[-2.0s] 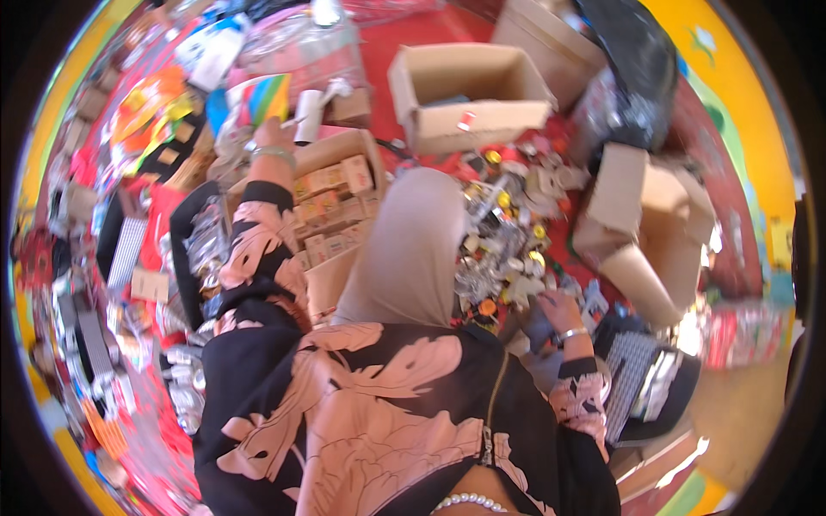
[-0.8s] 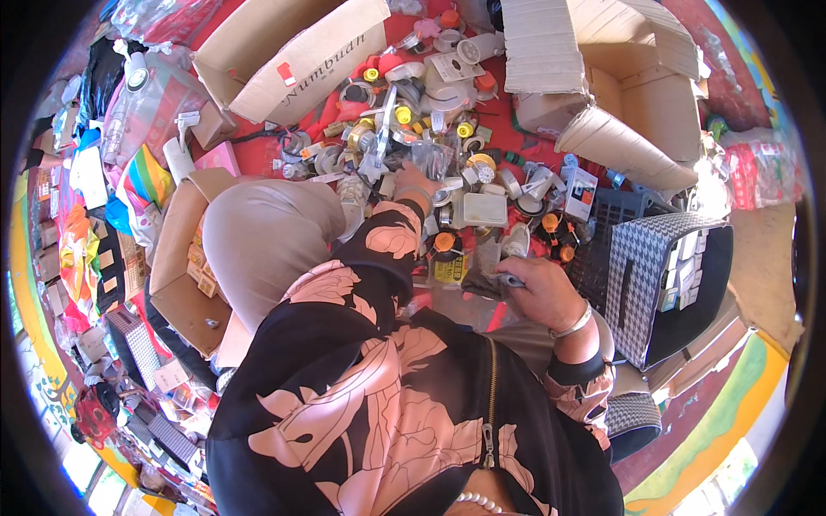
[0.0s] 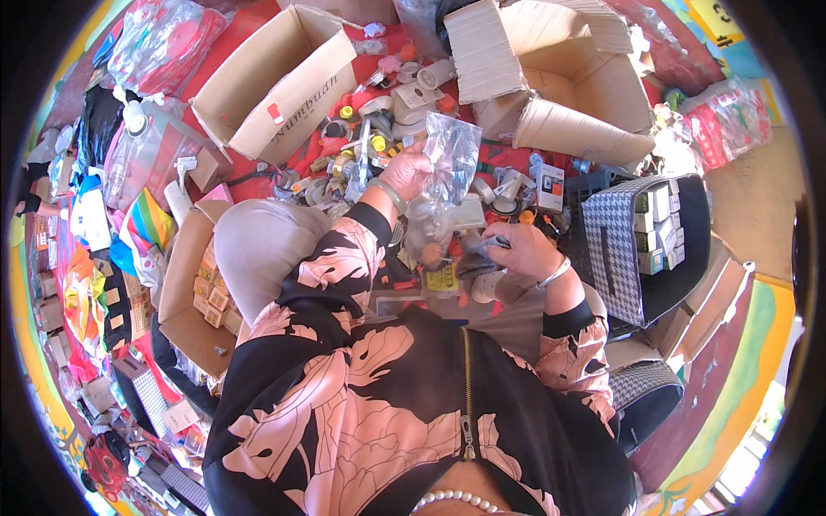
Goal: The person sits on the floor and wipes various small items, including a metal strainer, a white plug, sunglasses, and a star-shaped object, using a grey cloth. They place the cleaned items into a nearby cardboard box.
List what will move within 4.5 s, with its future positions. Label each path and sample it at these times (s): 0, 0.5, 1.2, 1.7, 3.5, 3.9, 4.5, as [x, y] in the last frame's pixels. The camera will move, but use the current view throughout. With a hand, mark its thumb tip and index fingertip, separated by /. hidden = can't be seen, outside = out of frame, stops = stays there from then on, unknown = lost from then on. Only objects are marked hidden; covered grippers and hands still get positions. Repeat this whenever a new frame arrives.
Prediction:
grey cloth: [478, 258] [474, 254] [465, 260] [465, 263] [507, 252] [486, 229] [478, 241]
clear plastic bag: [445, 168] [368, 170] hidden hidden hidden hidden hidden
round brass metal strainer-like fitting: hidden [420, 203] [420, 203] [423, 195] [502, 258] [463, 227] [476, 216]
left hand: [430, 166]/[447, 144] [337, 163]/[336, 157] [411, 207]/[412, 198] [416, 195]/[415, 186] [481, 207]/[506, 218] [458, 200]/[484, 203] [456, 189]/[475, 191]
right hand: [492, 248]/[488, 237] [486, 252]/[487, 247] [476, 261]/[479, 255] [475, 263]/[476, 256] [526, 240]/[527, 222] [492, 250]/[497, 220] [490, 266]/[472, 247]

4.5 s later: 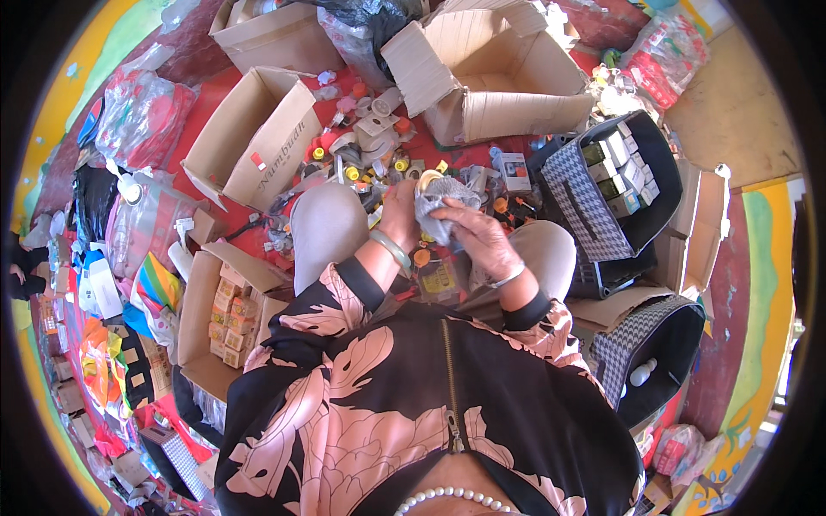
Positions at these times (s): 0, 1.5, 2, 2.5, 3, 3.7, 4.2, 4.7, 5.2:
grey cloth: [443, 210] [438, 203] [512, 186] [500, 181] [455, 220] [443, 239] [445, 233] [436, 229] [457, 220]
round brass metal strainer-like fitting: [431, 184] hidden [487, 205] [466, 216] [439, 226] [442, 266] [427, 246] [412, 236] [436, 235]
left hand: [416, 179]/[433, 177] [422, 178]/[447, 181] [457, 208]/[461, 218] [442, 193]/[455, 189] [445, 215]/[447, 213] [428, 223]/[429, 223] [412, 211]/[422, 218] [390, 198]/[411, 207] [428, 203]/[433, 209]
right hand: [461, 230]/[439, 215] [459, 226]/[456, 193] [525, 188]/[506, 178] [530, 182]/[506, 170] [458, 222]/[458, 198] [442, 238]/[438, 232] [443, 232]/[435, 225] [435, 233]/[428, 219] [455, 226]/[445, 213]

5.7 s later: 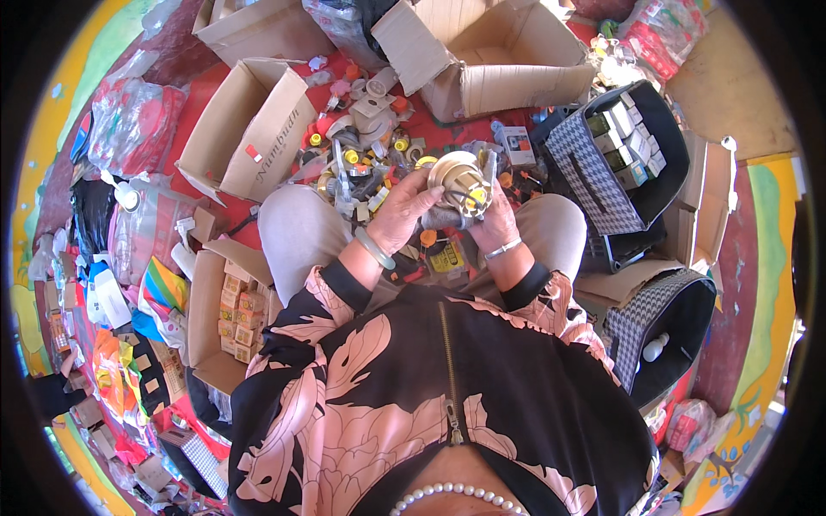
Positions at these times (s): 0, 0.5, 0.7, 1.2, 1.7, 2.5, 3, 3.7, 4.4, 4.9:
grey cloth: [478, 187] [522, 174] [460, 210] [487, 162] [479, 205] [506, 196] [456, 214] [463, 217] [458, 193] [495, 218]
round brass metal strainer-like fitting: [461, 184] [440, 181] [446, 231] [464, 186] [456, 221] [439, 196] [442, 239] [441, 215] [432, 164] [474, 181]
left hand: [439, 184]/[450, 174] [417, 177]/[428, 175] [440, 205]/[444, 204] [422, 179]/[444, 167] [441, 204]/[455, 195] [420, 173]/[431, 174] [441, 195]/[435, 197] [431, 181]/[442, 187] [417, 170]/[425, 154] [432, 173]/[452, 168]
right hand: [497, 177]/[475, 161] [526, 175]/[524, 157] [467, 203]/[463, 193] [489, 177]/[476, 163] [479, 200]/[466, 194] [512, 169]/[503, 165] [459, 213]/[459, 208] [467, 201]/[460, 203] [471, 177]/[459, 166] [519, 187]/[495, 180]

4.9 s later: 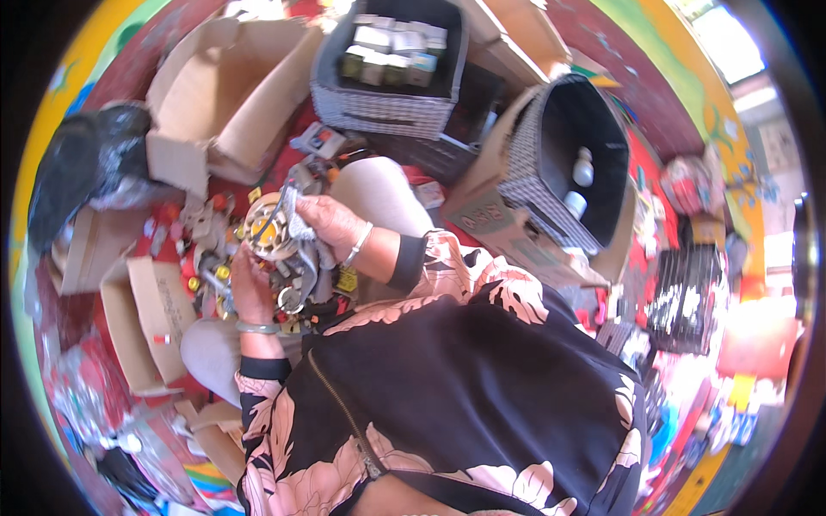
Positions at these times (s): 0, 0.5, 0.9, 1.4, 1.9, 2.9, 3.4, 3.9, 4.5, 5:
grey cloth: [301, 239] [358, 242] [442, 249] [444, 234] [424, 243] [403, 246] [414, 242] [443, 252] [420, 274] [380, 270]
round brass metal strainer-like fitting: [267, 228] [287, 215] [391, 179] [425, 179] [404, 173] [395, 178] [404, 169] [447, 182] [445, 214] [529, 186]
houndstooth fabric bin with two light bulbs: [568, 161] [568, 161] [568, 161] [568, 161] [576, 165] [700, 289] [644, 297] [628, 277] stops
left hand: [240, 253]/[254, 232] [275, 224]/[305, 199] [381, 193]/[418, 155] [419, 186]/[424, 173] [392, 171]/[418, 181] [382, 170]/[408, 184] [396, 162]/[415, 177] [442, 173]/[452, 188] [422, 184]/[471, 211] [368, 196]/[379, 225]
right hand: [292, 201]/[276, 213] [374, 243]/[362, 239] [453, 252]/[450, 219] [489, 194]/[471, 175] [563, 203]/[552, 201] [671, 331]/[675, 324] [620, 338]/[622, 334] [643, 282]/[645, 278] [465, 215]/[462, 192] [544, 190]/[539, 185]

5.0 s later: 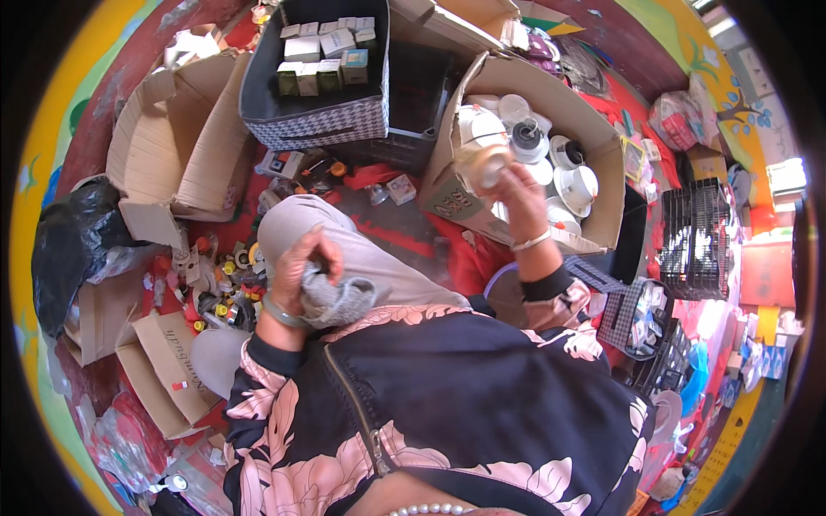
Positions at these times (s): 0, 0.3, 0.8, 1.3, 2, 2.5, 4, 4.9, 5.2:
grey cloth: [336, 299] [335, 296] [338, 283] [337, 281] [221, 475] [226, 505] [256, 141] [250, 156] [230, 161]
round brass metal strainer-like fitting: [488, 169] [530, 169] [517, 170] [519, 170] hidden hidden hidden hidden hidden
white spotlight fixture: hidden hidden hidden hidden [269, 207] [269, 207] [269, 207] [223, 245] [177, 270]
left hand: [308, 228]/[324, 255] [310, 228]/[323, 256] [314, 216]/[333, 241] [320, 220]/[333, 243] outside outside [278, 231]/[262, 229] [226, 260]/[202, 252] [180, 298]/[153, 282]
right hand: [504, 171]/[499, 165] [537, 172]/[538, 173] [525, 171]/[526, 170] [512, 167]/[520, 162] [440, 134]/[442, 131] [310, 181]/[305, 179] [237, 130]/[238, 105] [255, 115]/[236, 127] [240, 121]/[221, 132]

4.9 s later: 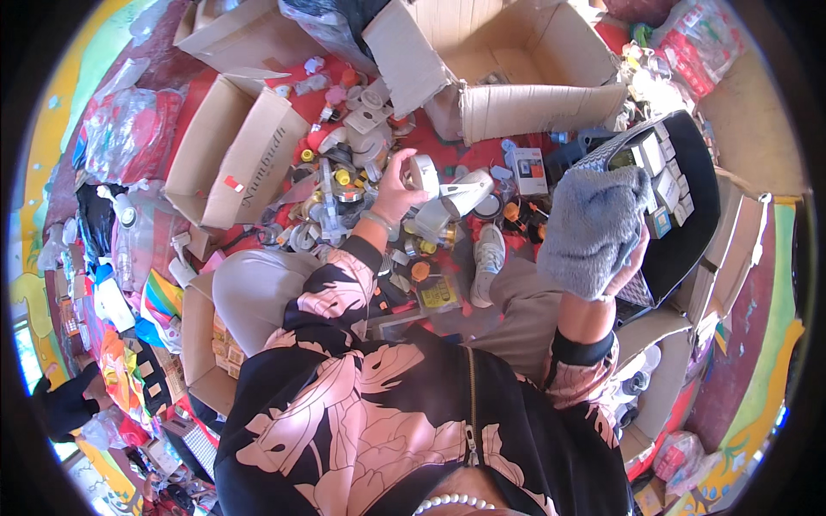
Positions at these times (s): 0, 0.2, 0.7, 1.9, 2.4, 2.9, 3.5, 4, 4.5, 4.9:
grey cloth: [594, 230] [583, 205] [554, 197] [564, 222] [544, 206] [544, 192] [374, 215] [473, 167] [439, 177] [476, 176]
white spotlight fixture: [452, 188] [433, 190] [279, 158] hidden hidden hidden hidden hidden hidden hidden
round white light with gold rim: [427, 187] [427, 187] [427, 187] [427, 187] [426, 184] [384, 157] [394, 179] [405, 203] [421, 209] [416, 199]
left hand: [433, 196]/[420, 152] [389, 203]/[377, 133] [255, 186]/[259, 178] [450, 190]/[443, 171] [438, 196]/[433, 185] [368, 152]/[392, 139] [404, 191]/[426, 176] [384, 188]/[405, 168] [394, 180]/[414, 175] [387, 178]/[409, 169]
right hand: [639, 228]/[621, 202] [634, 215]/[614, 185] [605, 184]/[583, 163] [616, 203]/[591, 181] [594, 195]/[563, 173] [608, 196]/[586, 156] [395, 214]/[394, 174] [490, 147]/[467, 138] [434, 177]/[436, 150] [491, 143]/[469, 139]

